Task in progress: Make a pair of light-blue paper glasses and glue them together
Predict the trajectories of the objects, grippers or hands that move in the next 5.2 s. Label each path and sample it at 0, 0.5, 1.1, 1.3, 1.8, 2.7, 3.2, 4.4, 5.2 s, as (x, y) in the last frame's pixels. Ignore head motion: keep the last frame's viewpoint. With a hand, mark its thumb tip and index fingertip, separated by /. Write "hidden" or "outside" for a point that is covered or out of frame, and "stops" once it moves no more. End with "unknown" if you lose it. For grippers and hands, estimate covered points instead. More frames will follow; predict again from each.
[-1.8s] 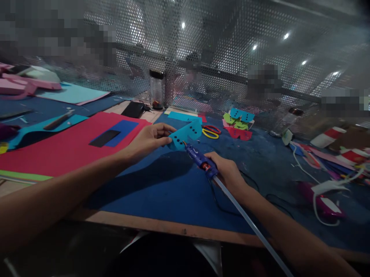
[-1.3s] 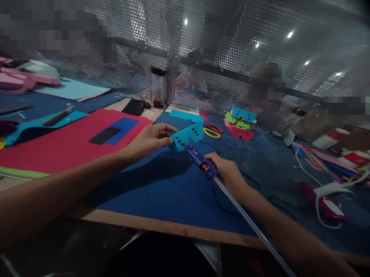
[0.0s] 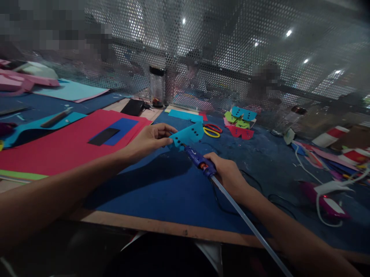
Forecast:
light-blue paper glasses: (187, 135) (188, 136) (188, 136) (186, 135) (184, 129) (183, 131) (184, 133) (186, 138) (191, 144)
dark blue hot glue gun: (201, 162) (200, 166) (200, 165) (203, 162) (227, 139) (217, 148) (234, 147) (237, 151) (257, 164)
right hand: (209, 172)/(202, 163) (208, 174)/(200, 165) (207, 173)/(201, 165) (209, 171)/(203, 161) (228, 150)/(229, 140) (222, 156)/(222, 145) (233, 154)/(239, 147) (237, 157)/(241, 151) (209, 140)/(205, 132)

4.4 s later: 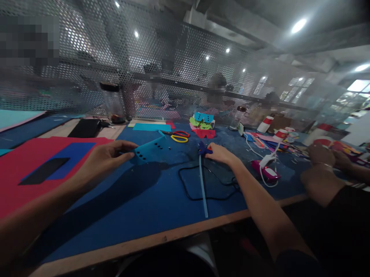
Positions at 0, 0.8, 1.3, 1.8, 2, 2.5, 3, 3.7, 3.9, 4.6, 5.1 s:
light-blue paper glasses: (153, 149) (157, 155) (163, 161) (164, 164) (164, 165) (163, 164) stops
dark blue hot glue gun: (203, 150) (212, 157) stops
left hand: (137, 154)/(138, 148) (140, 157)/(144, 153) (143, 163)/(148, 160) (145, 166)/(149, 163) (145, 166)/(149, 164) (145, 165)/(149, 164) (145, 165)/(149, 164) (145, 165)/(148, 162) (144, 163)/(147, 161) stops
right hand: (205, 155)/(208, 149) (173, 147)/(168, 140) (177, 138)/(173, 139) (177, 142)/(175, 140) (177, 143)/(176, 142) (180, 142)/(180, 140) (181, 142)/(179, 136) (182, 143)/(181, 140) (182, 144)/(180, 142) (182, 146)/(180, 147) (182, 146)/(180, 147)

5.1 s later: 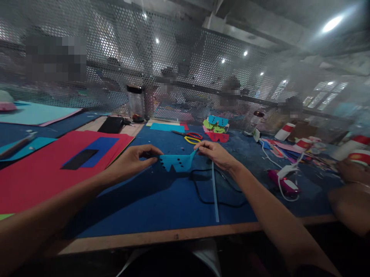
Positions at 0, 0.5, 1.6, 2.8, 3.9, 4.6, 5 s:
light-blue paper glasses: (176, 162) (177, 163) (176, 161) (176, 161) (174, 157) (172, 159) (175, 153)
left hand: (159, 158)/(162, 156) (159, 159)/(163, 157) (159, 158)/(162, 157) (158, 157)/(161, 155) (152, 145)/(155, 140) (154, 150)/(157, 148) (155, 150)/(156, 144)
right hand: (197, 148)/(194, 149) (196, 148)/(195, 150) (198, 146)/(196, 148) (198, 145)/(196, 150) (190, 152)/(190, 154) (190, 153)/(190, 156) (193, 149)/(193, 153)

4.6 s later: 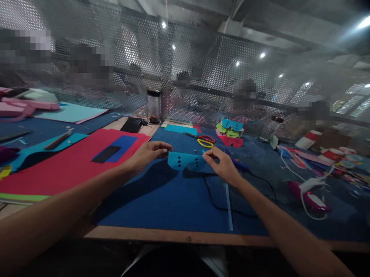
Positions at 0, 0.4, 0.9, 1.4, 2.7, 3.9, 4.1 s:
light-blue paper glasses: (186, 161) (190, 155) (193, 152) (193, 152) (200, 143) (195, 150) (194, 151)
left hand: (169, 150)/(172, 149) (171, 151)/(171, 144) (176, 160)/(177, 155) (176, 160)/(174, 160) (170, 146)/(172, 144) (180, 141)/(184, 141) (181, 142)/(184, 141)
right hand: (204, 156)/(204, 159) (208, 152)/(207, 156) (210, 150)/(209, 154) (210, 149)/(210, 153) (217, 144)/(216, 148) (211, 149)/(210, 153) (211, 150)/(210, 154)

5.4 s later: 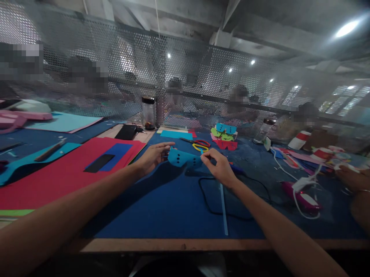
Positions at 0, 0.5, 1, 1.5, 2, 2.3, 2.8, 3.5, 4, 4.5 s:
light-blue paper glasses: (185, 158) (186, 158) (188, 154) (189, 153) (188, 156) (187, 156) (173, 173) (167, 188) (167, 189) (179, 166)
left hand: (172, 147)/(175, 144) (171, 146)/(170, 146) (171, 145)/(168, 145) (171, 145)/(168, 145) (171, 146)/(170, 147) (171, 145)/(170, 146) (175, 148)/(180, 150) (182, 166)/(182, 168) (184, 166)/(183, 167) (176, 147)/(177, 151)
right hand: (202, 157)/(202, 160) (203, 156)/(203, 159) (206, 153)/(205, 157) (207, 153)/(206, 157) (206, 154)/(206, 158) (205, 155)/(205, 158) (196, 166)/(196, 170) (190, 175)/(190, 178) (190, 175)/(190, 178) (199, 160)/(200, 163)

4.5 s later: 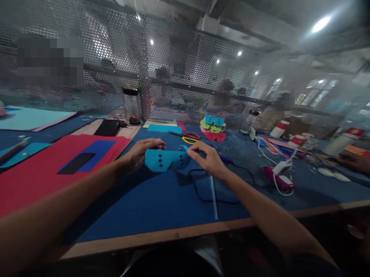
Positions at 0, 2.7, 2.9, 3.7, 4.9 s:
light-blue paper glasses: (168, 160) hidden (211, 121) hidden (199, 122)
left hand: (163, 141)/(165, 146) (159, 140)/(163, 149) (160, 140)/(163, 150) (161, 141)/(162, 149) (97, 170)/(94, 161)

